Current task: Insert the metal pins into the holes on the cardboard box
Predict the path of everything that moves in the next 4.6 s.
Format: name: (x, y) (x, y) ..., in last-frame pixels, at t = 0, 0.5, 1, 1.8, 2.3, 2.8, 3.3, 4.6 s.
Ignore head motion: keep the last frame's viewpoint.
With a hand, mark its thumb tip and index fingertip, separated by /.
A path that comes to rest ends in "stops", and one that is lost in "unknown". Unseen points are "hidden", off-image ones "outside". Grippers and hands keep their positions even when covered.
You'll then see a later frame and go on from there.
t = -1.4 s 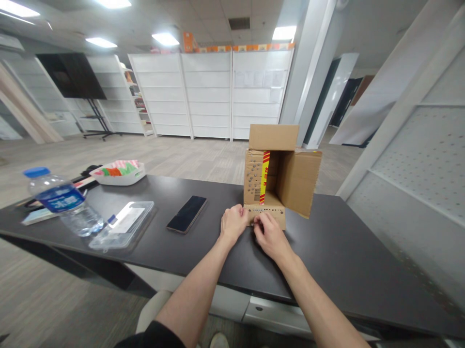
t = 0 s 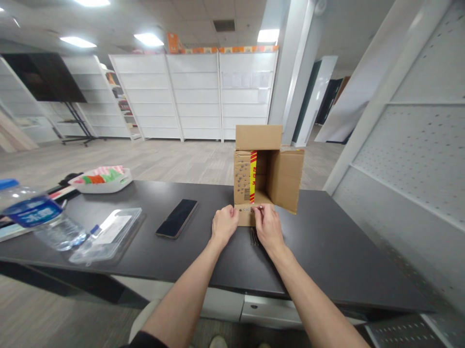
right hand: (257, 209)/(256, 210) (258, 210)/(256, 211) (256, 210)/(253, 211) (256, 210)/(253, 210) (257, 210)/(254, 210) (253, 211)/(252, 210) (256, 210)/(253, 209) (253, 221)/(249, 221)

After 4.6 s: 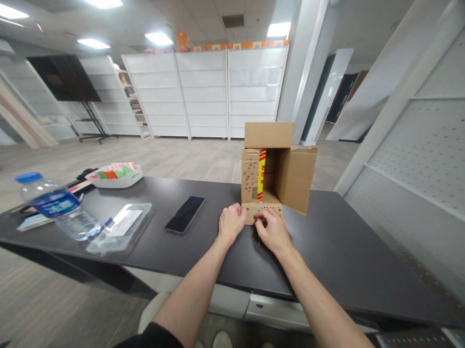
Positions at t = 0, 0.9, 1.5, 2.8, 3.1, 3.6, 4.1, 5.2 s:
thin metal pin: hidden hidden hidden hidden hidden (246, 239) (246, 236) (261, 216)
right hand: (260, 220)/(256, 220) (257, 229)/(253, 230) (260, 225)/(255, 229) (258, 230)/(253, 230) (257, 231)/(251, 234) (255, 230)/(251, 234) (255, 230)/(252, 232) (261, 219)/(260, 219)

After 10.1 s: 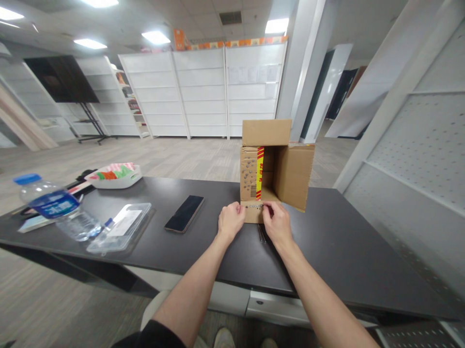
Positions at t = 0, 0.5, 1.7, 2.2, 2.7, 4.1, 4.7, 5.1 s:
right hand: (266, 208)/(262, 206) (264, 213)/(259, 212) (260, 225)/(254, 227) (260, 226)/(254, 227) (258, 229)/(252, 230) (258, 215)/(256, 215) (264, 210)/(262, 209) (266, 208)/(264, 209)

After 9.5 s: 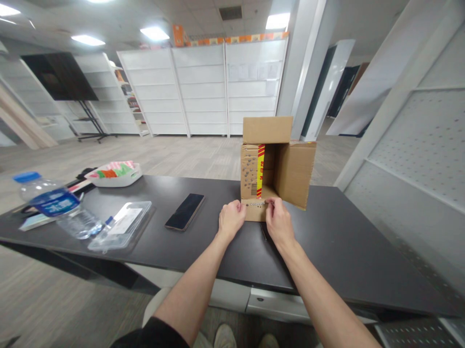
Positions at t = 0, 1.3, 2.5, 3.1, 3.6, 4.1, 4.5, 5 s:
right hand: (271, 206)/(266, 203) (268, 204)/(264, 201) (267, 204)/(264, 205) (268, 207)/(263, 205) (268, 208)/(264, 204) (263, 218)/(257, 216) (259, 224)/(255, 225) (261, 223)/(255, 224)

